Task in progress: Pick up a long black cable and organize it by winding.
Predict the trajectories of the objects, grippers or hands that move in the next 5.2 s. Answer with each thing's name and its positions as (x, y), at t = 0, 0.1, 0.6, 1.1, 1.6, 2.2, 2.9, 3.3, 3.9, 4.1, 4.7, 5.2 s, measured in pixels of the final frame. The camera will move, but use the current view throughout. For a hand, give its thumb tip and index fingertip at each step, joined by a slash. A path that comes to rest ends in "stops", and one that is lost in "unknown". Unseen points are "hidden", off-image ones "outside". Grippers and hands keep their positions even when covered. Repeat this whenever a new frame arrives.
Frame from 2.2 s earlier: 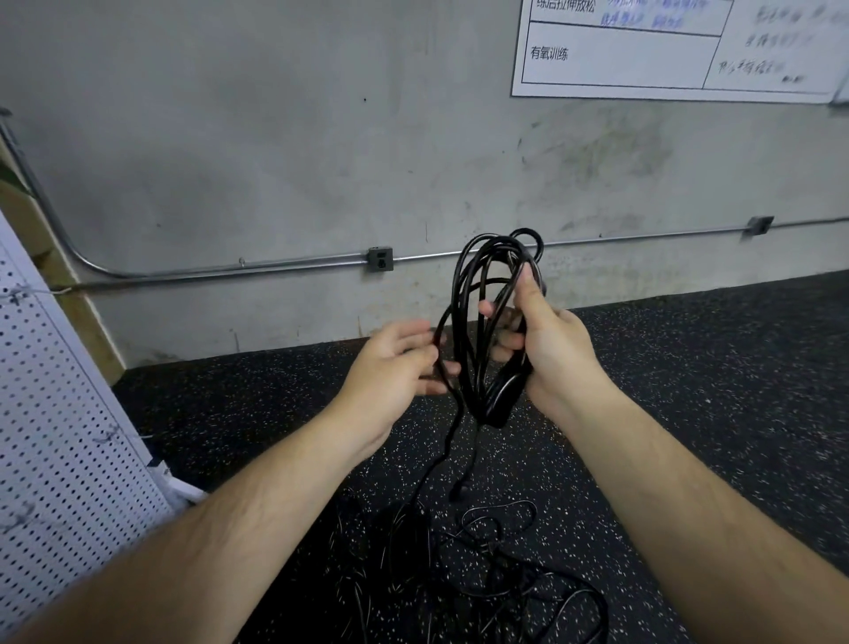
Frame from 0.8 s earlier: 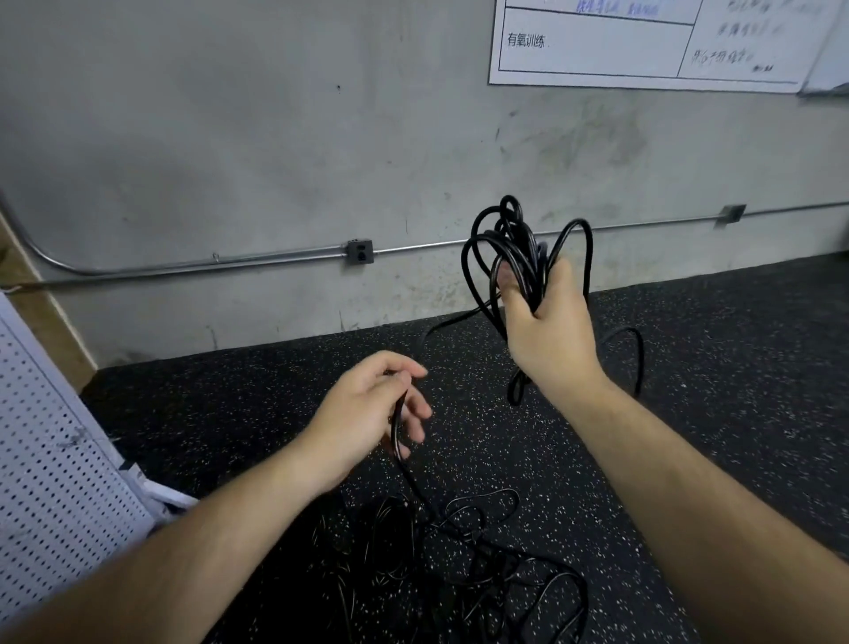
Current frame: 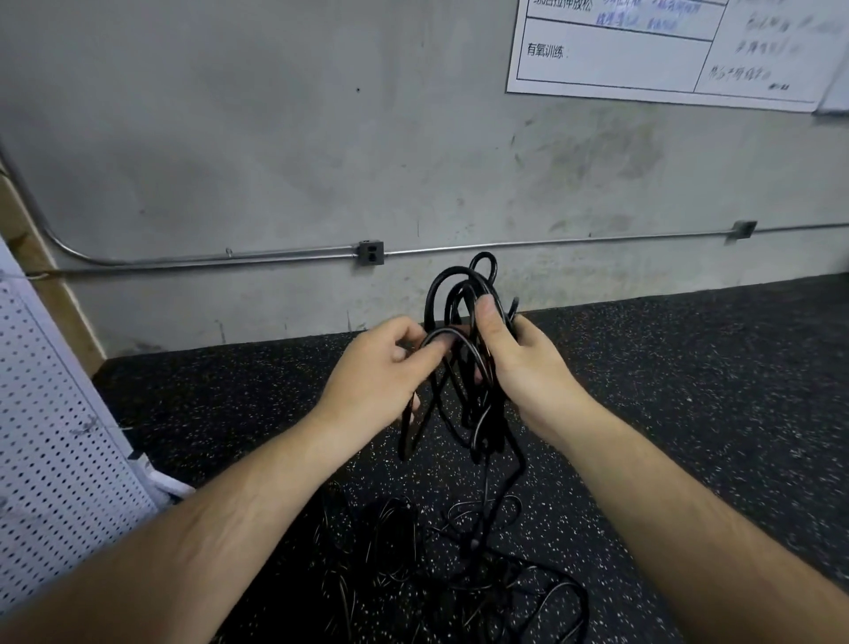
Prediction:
coiled black power cable: (467, 359) (466, 359) (453, 371) (455, 359) (448, 369) (444, 372) (449, 377) (384, 328) (397, 349) (397, 354) (452, 373) (456, 376)
left hand: (451, 334)/(434, 357) (444, 322)/(430, 351) (396, 284)/(425, 307) (445, 319)/(443, 335) (442, 356)/(433, 360) (462, 333)/(463, 358) (456, 387)/(455, 370) (384, 303)/(367, 323) (424, 318)/(402, 337) (428, 327)/(401, 345) (483, 362)/(467, 355) (478, 381)/(474, 386)
right hand: (479, 295)/(465, 324) (471, 311)/(466, 330) (451, 342)/(446, 346) (467, 326)/(481, 352) (456, 329)/(460, 352) (463, 308)/(465, 323) (460, 317)/(467, 339) (508, 361)/(533, 378) (526, 260)/(539, 344) (480, 308)/(489, 344) (487, 308)/(472, 301) (488, 282)/(490, 300)

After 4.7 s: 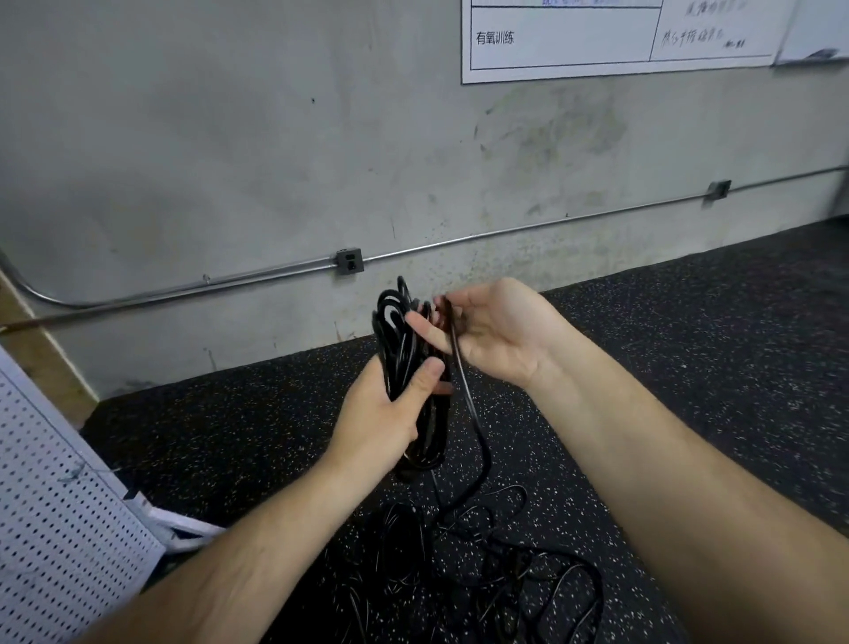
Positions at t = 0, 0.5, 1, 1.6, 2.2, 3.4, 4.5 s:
coiled black power cable: (414, 374) (419, 377) (362, 319) (310, 336) (358, 347) (297, 305) (371, 333)
left hand: (440, 360)/(429, 354) (441, 379)/(438, 385) (372, 305)/(362, 319) (314, 350)/(305, 352) (384, 341)/(385, 321) (280, 312)/(278, 309) (399, 339)/(388, 323)
right hand: (442, 304)/(427, 300) (438, 279)/(444, 296) (386, 498)/(373, 479) (454, 383)/(467, 386) (368, 325)/(367, 317) (338, 470)/(340, 483) (405, 275)/(404, 255)

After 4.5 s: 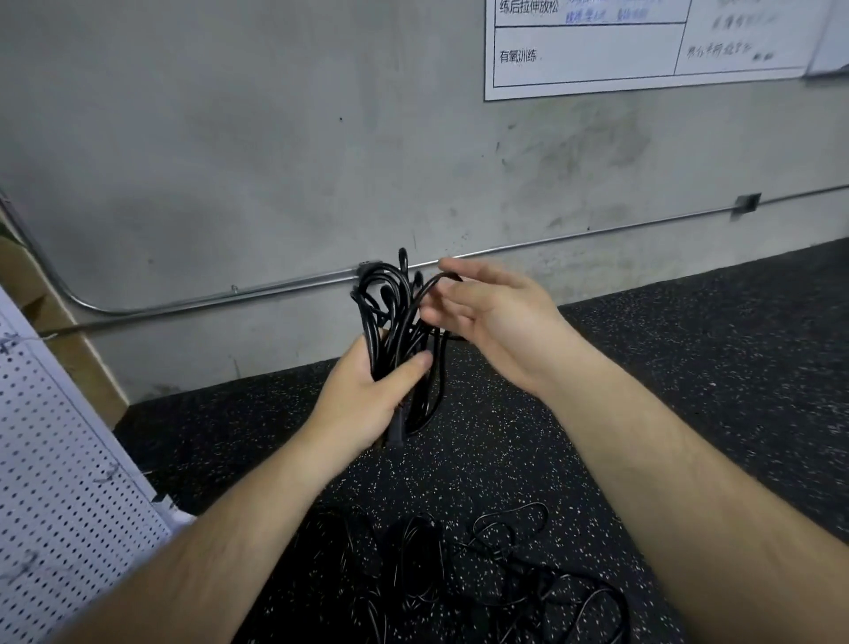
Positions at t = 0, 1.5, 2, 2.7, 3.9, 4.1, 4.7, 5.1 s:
coiled black power cable: (402, 345) (404, 359) (403, 356) (420, 373) (491, 375) (465, 397) (468, 513) (427, 590)
left hand: (429, 352)/(418, 335) (383, 339)/(380, 346) (382, 337)/(383, 342) (405, 363)/(391, 340) (469, 413)/(477, 369) (464, 417)/(464, 359) (453, 508)/(453, 500) (410, 617)/(413, 614)
right hand: (437, 290)/(436, 270) (439, 395)/(426, 351) (416, 364)/(444, 339) (400, 366)/(414, 345) (453, 357)/(468, 379) (413, 367)/(426, 380) (455, 530)/(462, 502) (454, 640)/(481, 573)

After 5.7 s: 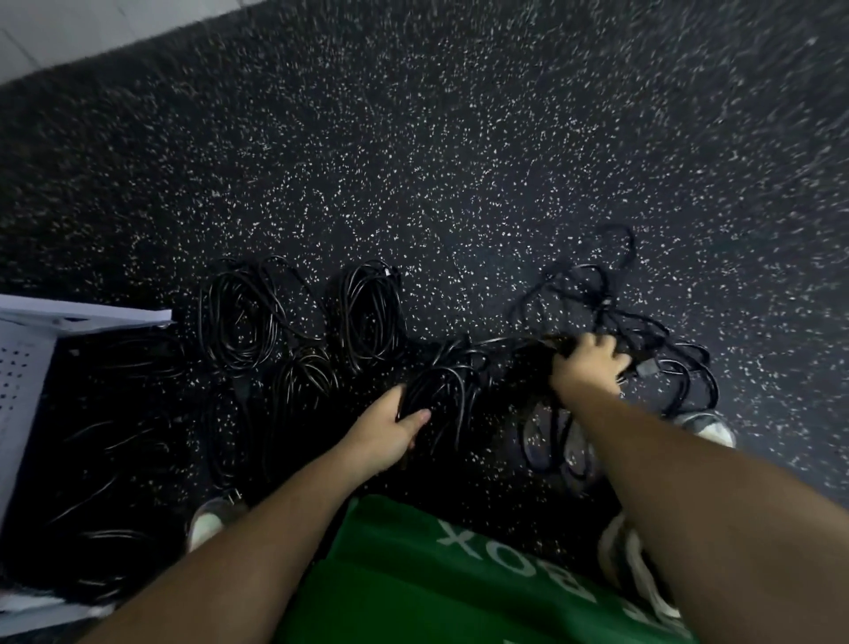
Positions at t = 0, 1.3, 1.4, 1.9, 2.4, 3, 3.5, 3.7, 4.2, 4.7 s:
coiled black power cable: (442, 392) (459, 397) (458, 395) (460, 436) (475, 429) (475, 429) hidden hidden hidden hidden
long loose black power cable: (610, 345) (642, 339) (642, 339) (642, 339) (642, 339) (626, 357) outside outside outside hidden
left hand: (426, 408)/(426, 386) (442, 407)/(434, 392) (437, 401)/(438, 388) (445, 446)/(419, 429) (448, 431)/(405, 390) (560, 412)/(558, 380) outside unknown
right hand: (558, 356)/(583, 345) (487, 393)/(488, 390) (477, 381)/(475, 386) (492, 437)/(484, 442) (504, 394)/(509, 384) (604, 365)/(612, 360) outside unknown

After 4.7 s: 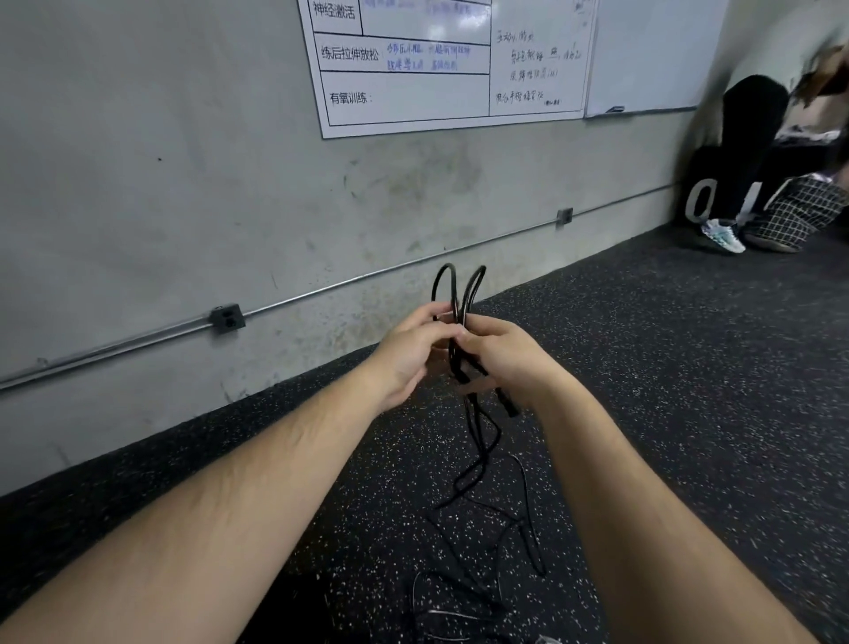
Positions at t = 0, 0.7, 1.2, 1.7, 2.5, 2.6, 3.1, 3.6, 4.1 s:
long loose black power cable: (471, 425) (442, 455) (439, 452) (457, 437) (412, 402) (401, 403) (384, 402) (303, 420) (304, 398)
left hand: (462, 324)/(462, 310) (396, 300)/(405, 302) (420, 303)/(423, 314) (380, 329)/(396, 314) (294, 314)/(304, 312) (291, 329)/(305, 332) (245, 377)/(251, 367) (216, 338)/(244, 337) (287, 393)/(290, 375)
right hand: (457, 330)/(437, 324) (494, 343)/(498, 329) (428, 324)/(428, 320) (505, 338)/(503, 317) (397, 325)/(394, 339) (385, 319)/(387, 325) (349, 338)/(345, 342) (300, 382)/(286, 395) (300, 356)/(285, 359)

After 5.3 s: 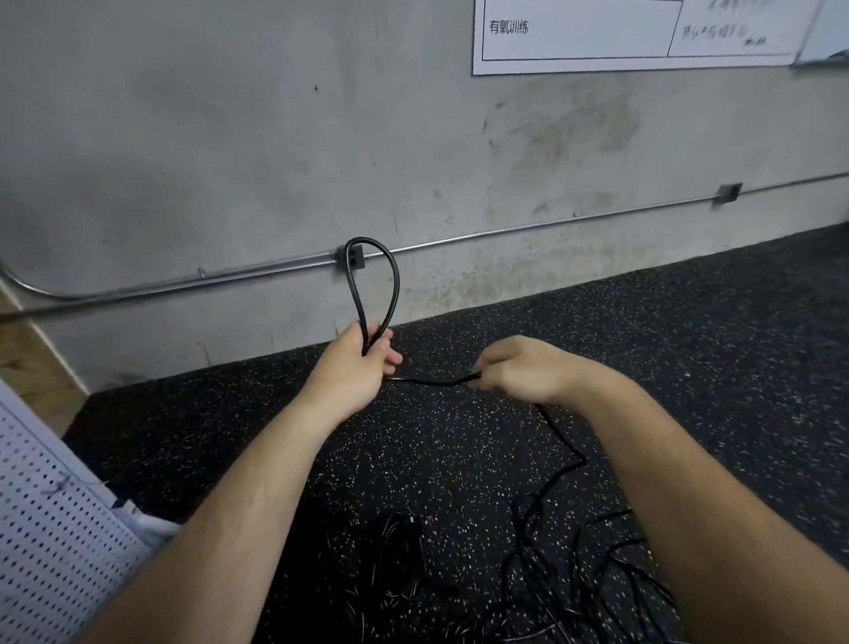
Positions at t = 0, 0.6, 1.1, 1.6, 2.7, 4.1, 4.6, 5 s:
long loose black power cable: (418, 372) (428, 361) (463, 362) (433, 333) (414, 338) (392, 315) (392, 335) (418, 347)
left hand: (384, 334)/(393, 329) (407, 353)/(415, 330) (438, 342)/(449, 359) (404, 318)/(405, 317) (410, 326)/(414, 327) (371, 304)/(392, 324) (365, 292)/(386, 326) (389, 310)/(406, 336)
right hand: (478, 382)/(473, 387) (466, 337)/(454, 349) (474, 286)/(490, 298) (492, 310)/(497, 326) (429, 343)/(422, 343) (473, 329)/(456, 324) (433, 359)/(443, 375) (420, 326)/(407, 333)

